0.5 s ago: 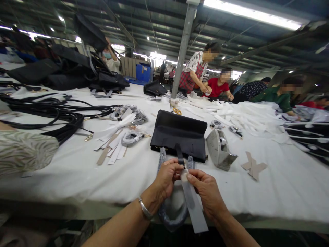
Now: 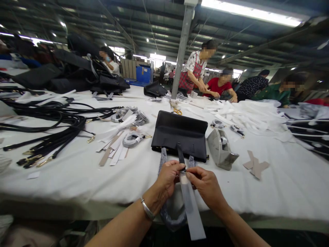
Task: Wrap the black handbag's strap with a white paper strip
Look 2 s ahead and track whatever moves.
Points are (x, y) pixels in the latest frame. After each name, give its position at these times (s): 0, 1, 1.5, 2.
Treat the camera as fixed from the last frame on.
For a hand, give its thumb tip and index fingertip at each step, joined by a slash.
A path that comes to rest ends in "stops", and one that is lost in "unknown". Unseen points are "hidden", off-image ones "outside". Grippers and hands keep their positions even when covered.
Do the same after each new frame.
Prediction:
white paper strip: (192, 206) (175, 197) (170, 204) (167, 203)
black handbag with strap: (180, 136) (184, 136) (190, 137) (192, 136)
left hand: (187, 166)/(180, 167) (180, 160)/(181, 170) (185, 184)/(182, 182) (183, 182)/(178, 180)
right hand: (187, 172)/(186, 173) (176, 152)/(181, 157) (178, 157)/(181, 162) (178, 167)/(181, 168)

